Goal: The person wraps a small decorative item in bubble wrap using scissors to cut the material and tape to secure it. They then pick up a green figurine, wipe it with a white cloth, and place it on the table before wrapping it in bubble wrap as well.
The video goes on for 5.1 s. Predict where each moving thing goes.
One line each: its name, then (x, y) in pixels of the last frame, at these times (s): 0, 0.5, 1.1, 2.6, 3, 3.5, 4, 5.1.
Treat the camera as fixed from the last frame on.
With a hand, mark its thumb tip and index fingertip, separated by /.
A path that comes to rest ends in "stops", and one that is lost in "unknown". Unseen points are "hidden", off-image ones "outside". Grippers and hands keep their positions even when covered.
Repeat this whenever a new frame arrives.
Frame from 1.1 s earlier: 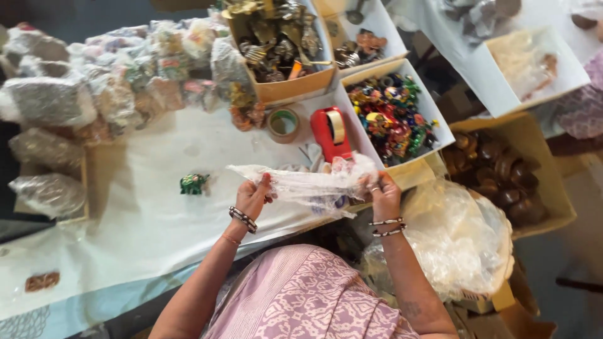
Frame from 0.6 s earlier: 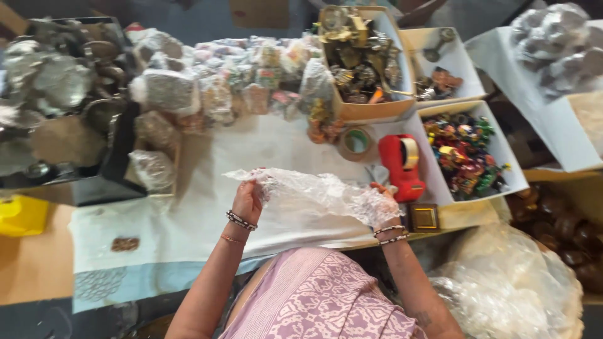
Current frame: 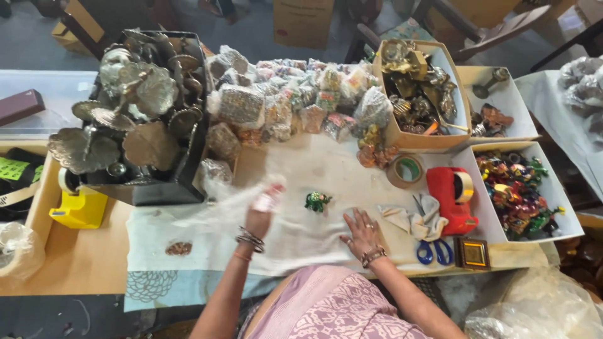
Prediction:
clear bubble wrap sheet: (236, 204) (243, 220) (246, 224) (298, 215) (335, 213) (331, 220) (330, 193) (316, 203)
small green elephant figurine: (318, 201) (318, 201) (312, 204) hidden hidden (390, 211) stops
left hand: (273, 198)/(279, 190) (282, 223)/(285, 227) (281, 220)/(284, 224) (355, 244)/(365, 220) (326, 200)/(324, 182) (349, 190)/(350, 183) (295, 168)/(287, 150) (329, 252)/(328, 226)
right hand: (341, 238)/(345, 215) (338, 238)/(342, 215) (315, 218)/(313, 198) (364, 189)/(362, 185) (370, 182)/(367, 181) (341, 202)/(342, 189) (371, 177)/(376, 171) (334, 229)/(334, 207)

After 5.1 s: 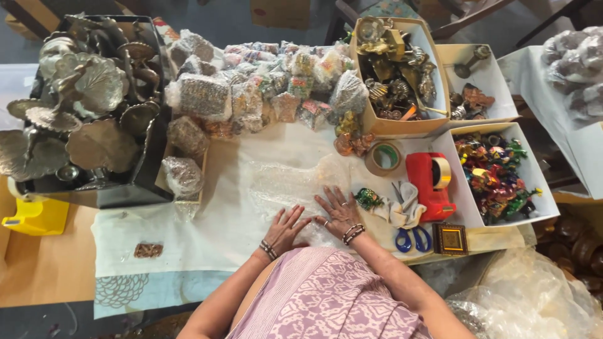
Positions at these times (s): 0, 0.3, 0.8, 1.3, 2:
clear bubble wrap sheet: (297, 193) (299, 193) (299, 197) (305, 191) (308, 189)
left hand: (312, 243)/(310, 216) (300, 235)/(298, 221) (293, 246)/(289, 243) (312, 224)/(313, 199) (301, 168)/(299, 149)

